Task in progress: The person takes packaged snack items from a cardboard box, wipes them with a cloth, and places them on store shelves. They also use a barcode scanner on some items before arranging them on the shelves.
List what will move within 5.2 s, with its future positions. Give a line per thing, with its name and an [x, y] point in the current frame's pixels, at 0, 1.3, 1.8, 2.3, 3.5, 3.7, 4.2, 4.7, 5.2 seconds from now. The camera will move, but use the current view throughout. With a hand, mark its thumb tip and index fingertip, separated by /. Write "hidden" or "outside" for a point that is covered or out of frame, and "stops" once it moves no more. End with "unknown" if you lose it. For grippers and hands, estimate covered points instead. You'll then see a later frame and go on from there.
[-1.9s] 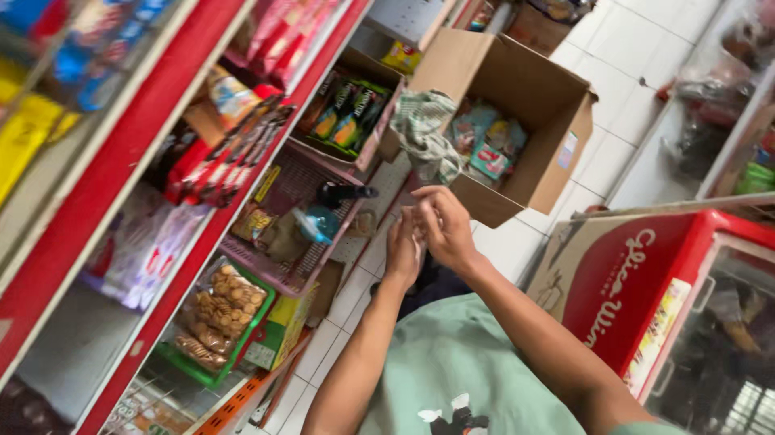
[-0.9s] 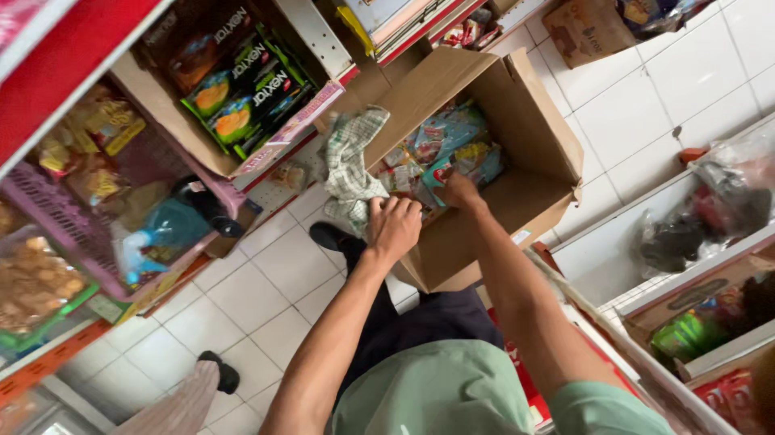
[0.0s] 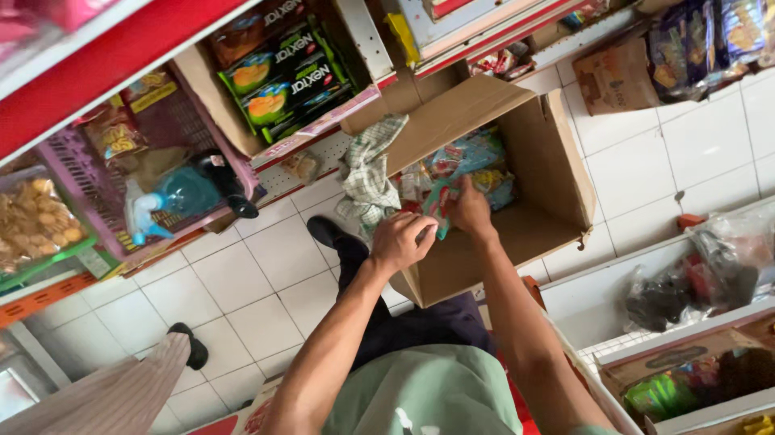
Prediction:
teal Nabati wafer pack: [440, 205] [331, 286] [220, 318] [114, 335] outside outside outside outside outside
green and white checkered cloth: [369, 173] [424, 243] [318, 286] [256, 365] outside outside outside outside outside
left hand: [432, 227]/[429, 223] [336, 316]/[333, 278] [172, 358]/[188, 305] [91, 414]/[84, 355] outside unknown
right hand: [444, 197]/[457, 183] [324, 299]/[318, 289] [272, 333]/[280, 329] [159, 404]/[157, 383] outside unknown

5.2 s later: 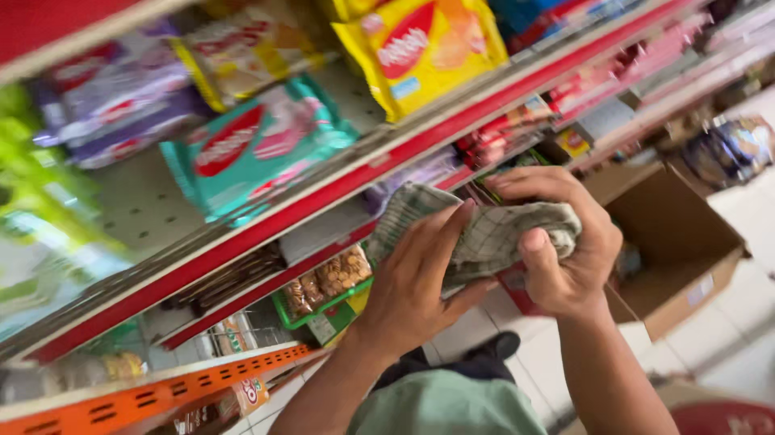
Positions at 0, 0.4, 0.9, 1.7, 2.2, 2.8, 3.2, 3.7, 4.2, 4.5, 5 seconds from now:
green and white checkered cloth: [472, 236] [560, 297] [587, 282] [574, 264] [556, 240] [542, 239] stops
blue spray bottle: [441, 236] [441, 236] [441, 236] [441, 236] [441, 236] [441, 236] [407, 204] [414, 208] [491, 286] [533, 342] [584, 387]
tan rag: [398, 230] [398, 230] [398, 230] [398, 230] [398, 230] [398, 230] [371, 201] [386, 199] [473, 221] [595, 325] [643, 405]
left hand: [483, 287]/[462, 232] [543, 286]/[541, 280] [572, 270]/[565, 269] [580, 260]/[571, 255] [557, 258]/[558, 241] [449, 236]/[445, 243] [397, 223]/[393, 207] [399, 219]/[393, 208] [498, 300]/[487, 236] [568, 348]/[579, 327] [633, 393]/[644, 394]
right hand: [513, 227]/[509, 187] [571, 279]/[589, 258] [606, 295]/[617, 282] [587, 261]/[583, 257] [560, 253]/[567, 243] [462, 231]/[471, 225] [403, 201]/[418, 180] [417, 201]/[422, 188] [501, 278]/[503, 266] [553, 335]/[571, 329] [687, 418]/[674, 407]

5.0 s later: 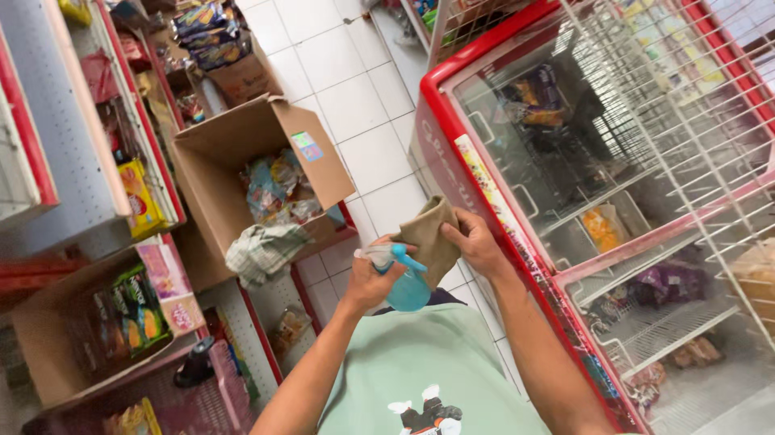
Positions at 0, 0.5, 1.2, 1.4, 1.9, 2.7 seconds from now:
blue spray bottle: [403, 280] [405, 194] [358, 174] [360, 176] [363, 156] [371, 154]
tan rag: [432, 236] [426, 165] [413, 166] [412, 167] [426, 146] [458, 110]
left hand: [405, 263]/[409, 251] [409, 168]/[411, 144] [381, 112]/[377, 124] [385, 118]/[380, 132] [379, 139]/[386, 95] [389, 131]/[391, 87]
right hand: [441, 223]/[434, 221] [416, 165]/[429, 148] [412, 144]/[422, 137] [410, 144]/[422, 139] [403, 142]/[407, 118] [446, 118]/[438, 94]

